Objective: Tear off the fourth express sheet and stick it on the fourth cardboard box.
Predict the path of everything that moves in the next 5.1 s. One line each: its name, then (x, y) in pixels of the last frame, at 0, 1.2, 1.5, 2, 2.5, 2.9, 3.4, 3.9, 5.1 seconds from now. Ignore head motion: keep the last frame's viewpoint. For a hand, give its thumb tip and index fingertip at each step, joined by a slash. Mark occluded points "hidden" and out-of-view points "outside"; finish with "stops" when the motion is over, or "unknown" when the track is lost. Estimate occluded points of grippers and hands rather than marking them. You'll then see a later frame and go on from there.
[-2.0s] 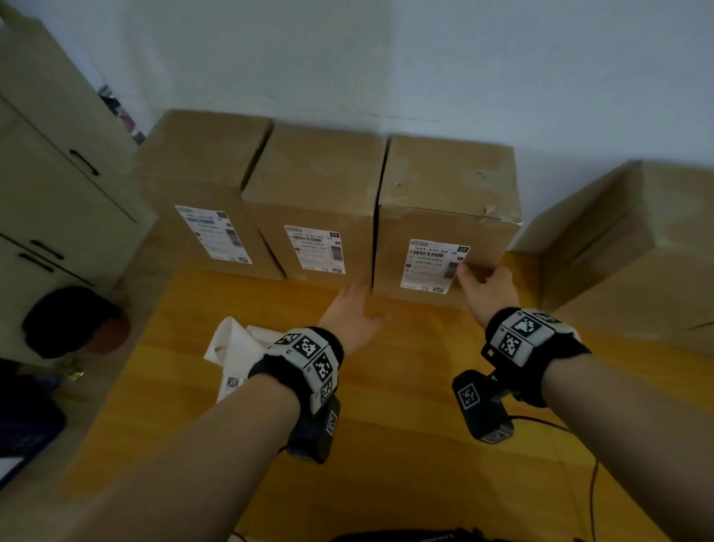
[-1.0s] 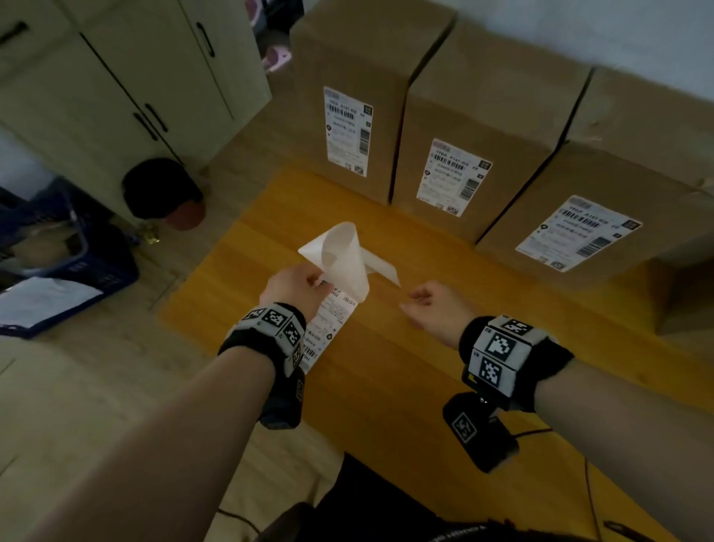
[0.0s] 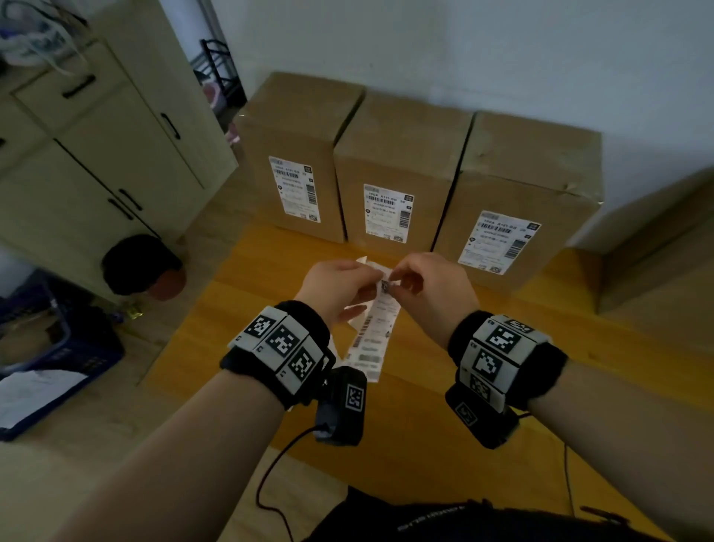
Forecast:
strip of shipping labels on white backing paper: (374, 318) (408, 352) (409, 352) (412, 349) (384, 310) (355, 308) (394, 305) (416, 309) (340, 274)
white shipping label: (376, 330) (415, 361) (417, 359) (422, 358) (412, 329) (423, 331) (428, 301) (422, 311) (586, 286)
left hand: (382, 272)/(385, 278) (434, 304)/(435, 308) (432, 303)/(433, 311) (427, 300)/(433, 307) (359, 289)/(367, 294) (326, 298)/(335, 301) (416, 324)/(394, 307) (406, 346)/(399, 298) (519, 259)/(524, 217)
right hand: (386, 282)/(389, 279) (435, 322)/(427, 305) (439, 328)/(447, 321) (444, 318)/(444, 322) (449, 324)/(447, 326) (457, 339)/(459, 340) (456, 296)/(456, 297) (471, 290)/(470, 294) (639, 292)/(646, 276)

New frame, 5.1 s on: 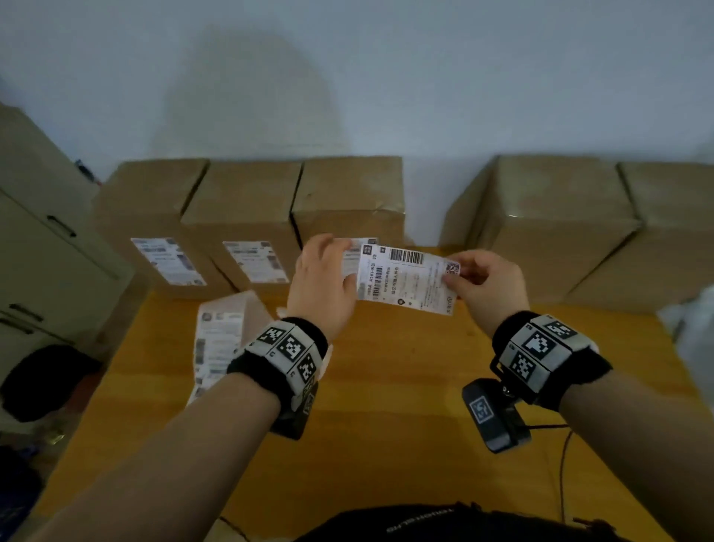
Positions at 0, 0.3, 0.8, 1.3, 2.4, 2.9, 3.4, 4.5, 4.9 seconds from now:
white shipping label: (407, 279) (511, 266) (563, 222) (570, 218) (555, 203) (526, 263) (502, 298) (492, 315) (491, 318)
brown cardboard box: (549, 227) (549, 227) (519, 237) (513, 232) (477, 286) (452, 336) (467, 329) stops
left hand: (351, 273)/(346, 238) (460, 244)/(461, 212) (505, 241)/(505, 193) (496, 237)/(502, 199) (474, 255)/(473, 216) (476, 365)/(444, 293) (483, 364)/(446, 291) (474, 329)/(466, 294) (476, 339)/(467, 299)
right hand: (446, 273)/(446, 259) (561, 269)/(568, 270) (607, 242)/(614, 241) (612, 242)/(624, 241) (599, 234)/(601, 233) (545, 292)/(561, 287) (516, 343)/(530, 332) (502, 355)/(515, 341) (506, 350)/(515, 341)

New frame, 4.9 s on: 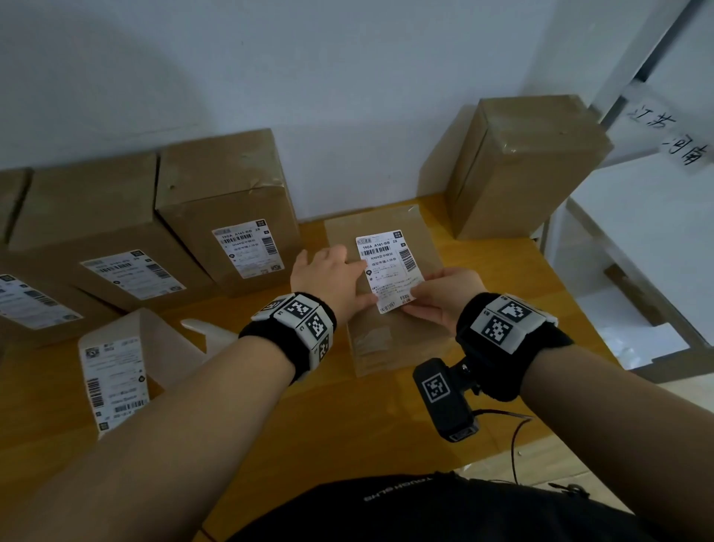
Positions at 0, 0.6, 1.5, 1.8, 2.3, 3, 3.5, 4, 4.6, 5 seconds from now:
white shipping label: (390, 269) (391, 270) (391, 271) (387, 269) (394, 274) (391, 275) (387, 271) (387, 274) (378, 233) (355, 234)
brown cardboard box: (388, 288) (389, 288) (389, 287) (388, 286) (388, 285) (387, 280) (392, 284) (391, 290) (382, 214) (357, 197)
left hand: (381, 292)/(367, 258) (367, 274)/(362, 261) (382, 288)/(362, 264) (382, 290)/(362, 264) (380, 291)/(372, 241) (376, 294)/(347, 232) (390, 302)/(369, 252) (373, 298)/(329, 260) (351, 261)/(320, 223) (331, 255)/(308, 225)
right hand: (409, 294)/(414, 284) (415, 292)/(428, 289) (419, 282)/(424, 280) (398, 280)/(395, 274) (388, 250)/(380, 241) (381, 246)/(370, 246) (419, 274)/(412, 279) (420, 282)/(433, 270) (408, 242)/(436, 225) (372, 227)/(407, 214)

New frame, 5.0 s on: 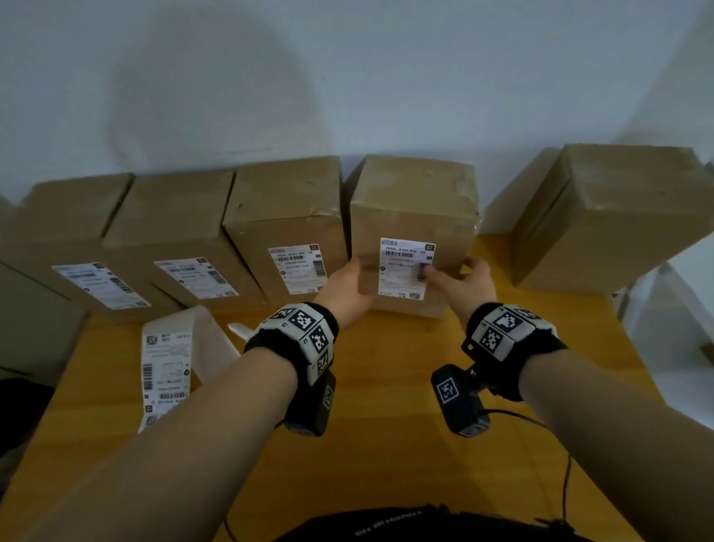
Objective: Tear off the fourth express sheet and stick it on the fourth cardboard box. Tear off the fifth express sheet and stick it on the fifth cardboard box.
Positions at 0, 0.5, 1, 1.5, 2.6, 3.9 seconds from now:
strip of shipping labels on white backing paper: (184, 358) (184, 358) (182, 357) (154, 384) (162, 379) (198, 388)
white shipping label: (166, 364) (166, 364) (163, 364) (176, 365) (199, 348) (224, 365)
brown cardboard box: (413, 235) (403, 218) (412, 217) stops
left hand: (376, 290)/(359, 255) (346, 304)/(330, 278) (203, 356)/(198, 343) (122, 364)/(119, 356) (152, 298)/(162, 312) (197, 314)/(194, 334)
right hand: (423, 268)/(463, 258) (420, 234)/(425, 250) (264, 322)/(270, 325) (150, 339)/(154, 338) (158, 320)/(163, 307) (204, 340)/(199, 333)

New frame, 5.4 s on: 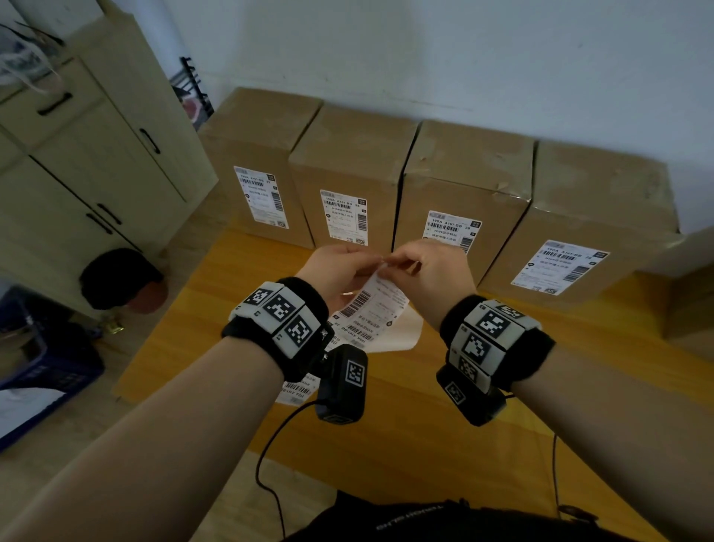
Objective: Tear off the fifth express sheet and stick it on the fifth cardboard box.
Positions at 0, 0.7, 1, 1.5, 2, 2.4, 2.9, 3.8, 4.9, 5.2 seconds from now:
strip of shipping labels on white backing paper: (359, 326) (341, 309) (330, 307) (314, 310) (309, 327) outside stops
white shipping label: (371, 307) (356, 283) (369, 279) (383, 268) (404, 254) (397, 258) (548, 269) outside outside outside
brown cardboard box: (692, 307) (692, 307) (692, 307) (692, 307) (692, 307) (692, 307) (692, 307) (692, 307) outside outside
left hand: (379, 258)/(380, 260) (324, 261)/(339, 253) (365, 255)/(329, 256) (332, 257)/(283, 254) (315, 264)/(282, 270) (360, 259)/(340, 243) (516, 257)/(505, 256) outside outside outside
right hand: (381, 265)/(383, 262) (391, 275)/(397, 279) (399, 282)/(408, 287) (426, 265)/(431, 268) (443, 246)/(449, 244) (440, 249)/(449, 246) (579, 290)/(599, 268) outside outside outside

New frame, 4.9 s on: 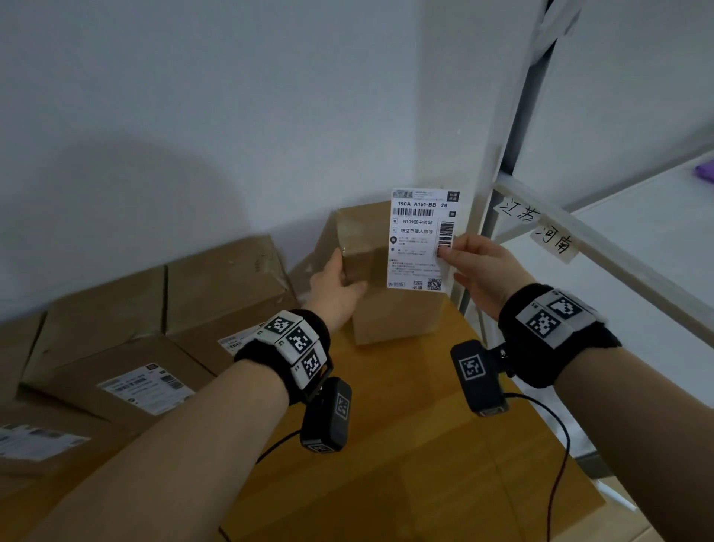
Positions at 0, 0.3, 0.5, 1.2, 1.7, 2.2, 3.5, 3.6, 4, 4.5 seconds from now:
white shipping label: (422, 240) (397, 248) (396, 276) (384, 367) (377, 372) (377, 373) stops
brown cardboard box: (390, 272) (380, 329) (379, 368) (375, 407) (371, 408) (370, 408) (369, 408) (368, 407) (369, 397) (377, 398)
left hand: (372, 279)/(363, 244) (345, 278)/(343, 265) (348, 308)/(338, 297) (368, 462)/(342, 364) (364, 467)/(342, 365) (366, 467)/(359, 373) (364, 467)/(359, 374) (364, 458)/(359, 372) (374, 378)/(379, 346) (366, 403)/(363, 340)
right hand: (439, 254)/(453, 256) (419, 258)/(434, 262) (411, 286)/(426, 290) (396, 372)/(403, 372) (389, 376)/(398, 379) (392, 375)/(404, 381) (384, 359)/(381, 347) (389, 347)/(390, 334) (402, 326)/(393, 318) (388, 371)/(379, 379)

